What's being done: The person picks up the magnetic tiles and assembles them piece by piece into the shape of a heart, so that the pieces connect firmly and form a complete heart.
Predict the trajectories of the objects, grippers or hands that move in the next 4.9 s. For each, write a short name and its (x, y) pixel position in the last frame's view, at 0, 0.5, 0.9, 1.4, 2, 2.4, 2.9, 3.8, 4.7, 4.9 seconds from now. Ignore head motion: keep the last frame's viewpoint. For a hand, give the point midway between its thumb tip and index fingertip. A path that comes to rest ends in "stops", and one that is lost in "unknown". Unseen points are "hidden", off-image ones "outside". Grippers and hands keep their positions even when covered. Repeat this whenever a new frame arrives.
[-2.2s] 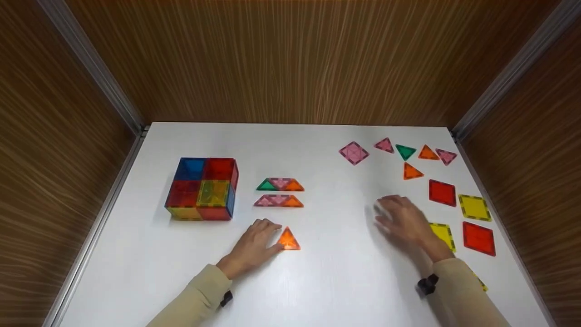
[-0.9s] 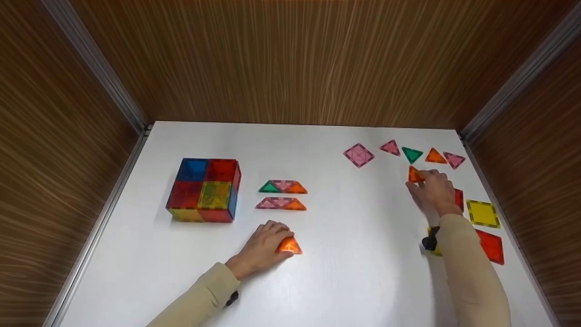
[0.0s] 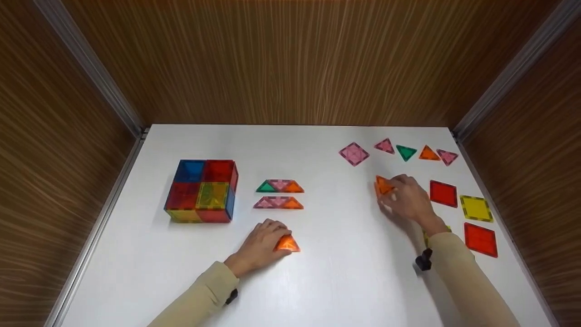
orange triangle tile: (383, 185) (350, 207) (323, 227) (303, 236) stops
pink triangle tile: (385, 146) (385, 146) (385, 146) (385, 146) (385, 146) (385, 146) (385, 146) (383, 146) (383, 164) (381, 166)
right hand: (387, 188) (356, 211) (328, 230) (307, 237) (315, 231) (359, 196) (387, 170) (382, 157) (386, 167) (382, 164)

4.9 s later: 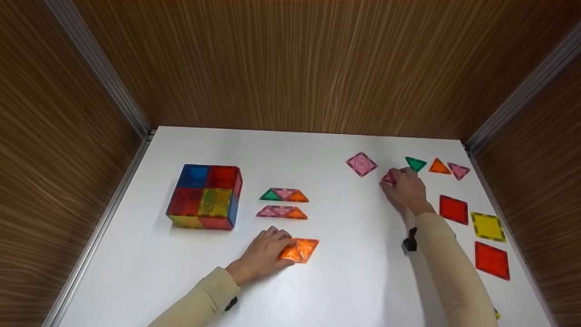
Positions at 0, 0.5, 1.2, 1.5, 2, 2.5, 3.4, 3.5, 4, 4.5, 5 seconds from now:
orange triangle tile: (292, 253) (293, 253) (293, 253) (293, 253) (293, 252) (297, 252) (299, 251) (297, 250) (285, 244) (270, 236) (271, 235)
orange triangle tile: (306, 247) (306, 247) (306, 247) (306, 247) (307, 247) (310, 247) (312, 246) (311, 245) (298, 243) (283, 234) (284, 233)
pink triangle tile: (389, 178) (386, 185) (385, 204) (375, 222) (342, 251) (324, 254) (327, 252) (325, 251) (311, 248) (296, 239) (297, 237)
left hand: (301, 250) (302, 250) (301, 250) (302, 250) (302, 250) (307, 251) (309, 247) (308, 245) (295, 240) (280, 231) (279, 231)
right hand: (390, 176) (388, 181) (381, 204) (371, 223) (340, 248) (325, 251) (327, 246) (327, 243) (313, 240) (299, 234) (302, 232)

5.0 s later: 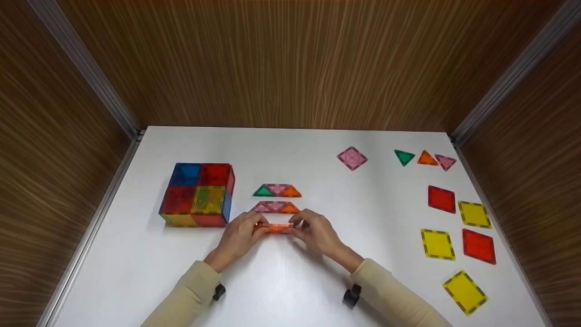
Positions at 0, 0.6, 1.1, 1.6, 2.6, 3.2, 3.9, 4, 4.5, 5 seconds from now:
green triangle tile: (404, 157) (404, 157) (404, 157) (404, 157) (399, 174) (392, 179) (337, 204) (333, 208) (328, 214) (330, 214)
left hand: (273, 226) (273, 226) (272, 227) (271, 226) (271, 226) (272, 226) (272, 226) (272, 226) (273, 223) (313, 222)
right hand: (295, 226) (364, 190) (396, 170) (397, 166) (402, 175) (396, 181) (345, 208) (341, 212) (336, 217) (372, 194)

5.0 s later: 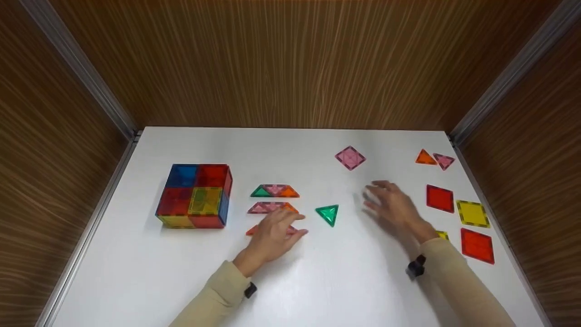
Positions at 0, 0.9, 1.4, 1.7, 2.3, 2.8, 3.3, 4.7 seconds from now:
orange triangle tile: (425, 158) (424, 156) (421, 159) (412, 167) (404, 177) (387, 192) (354, 216) (349, 220)
left hand: (311, 223) (341, 224) (339, 226) (339, 224) (337, 220) (337, 219) (339, 221) (340, 224)
right hand: (370, 193) (418, 167) (414, 168) (409, 177) (402, 175) (388, 194) (355, 218) (431, 169)

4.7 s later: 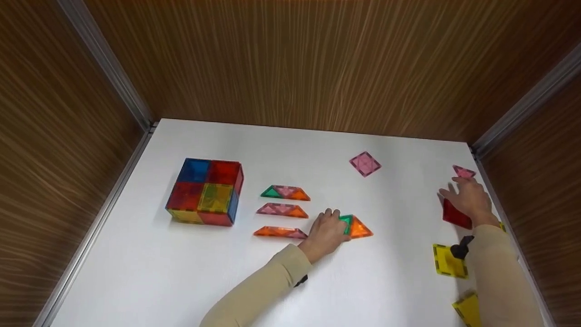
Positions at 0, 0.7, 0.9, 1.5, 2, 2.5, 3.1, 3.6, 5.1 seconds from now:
green triangle tile: (345, 223) (345, 223) (345, 223) (345, 223) (345, 222) (345, 223) (345, 223) (346, 227) (338, 249)
orange triangle tile: (360, 229) (360, 229) (360, 229) (360, 229) (360, 229) (360, 229) (360, 229) (359, 234) (354, 252)
pink triangle tile: (464, 173) (461, 173) (449, 175) (418, 180) (415, 185) (411, 199) (372, 217) (370, 229) (372, 252)
left hand: (350, 232) (350, 231) (350, 230) (351, 231) (350, 231) (350, 231) (350, 231) (355, 235) (347, 250)
right hand: (450, 182) (451, 185) (442, 182) (418, 185) (419, 184) (414, 198) (376, 216) (371, 230) (372, 253)

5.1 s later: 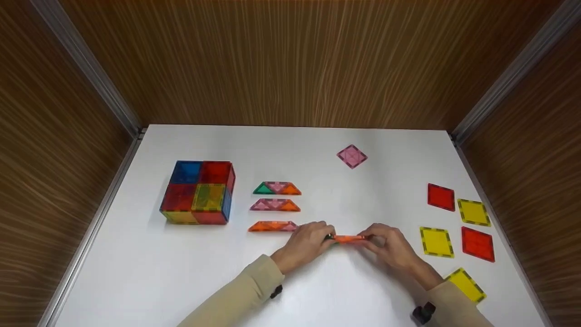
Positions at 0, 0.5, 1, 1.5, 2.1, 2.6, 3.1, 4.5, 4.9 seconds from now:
green triangle tile: (330, 238) (298, 249) (259, 251) (256, 252) (256, 253) (256, 253) (256, 253) (258, 253) (263, 254)
orange triangle tile: (346, 239) (315, 249) (276, 252) (273, 253) (274, 254) (274, 254) (274, 253) (276, 254) (282, 254)
pink triangle tile: (362, 238) (331, 248) (292, 251) (290, 254) (290, 256) (291, 256) (291, 255) (293, 255) (299, 256)
pink square tile: (352, 156) (352, 156) (352, 156) (352, 156) (352, 156) (351, 156) (352, 160) (350, 178) (353, 197)
left hand: (339, 238) (309, 247) (271, 250) (266, 252) (267, 253) (267, 252) (268, 253) (270, 253) (276, 253)
right hand: (363, 239) (333, 249) (296, 252) (290, 253) (341, 188) (356, 165) (358, 170) (352, 181) (355, 196)

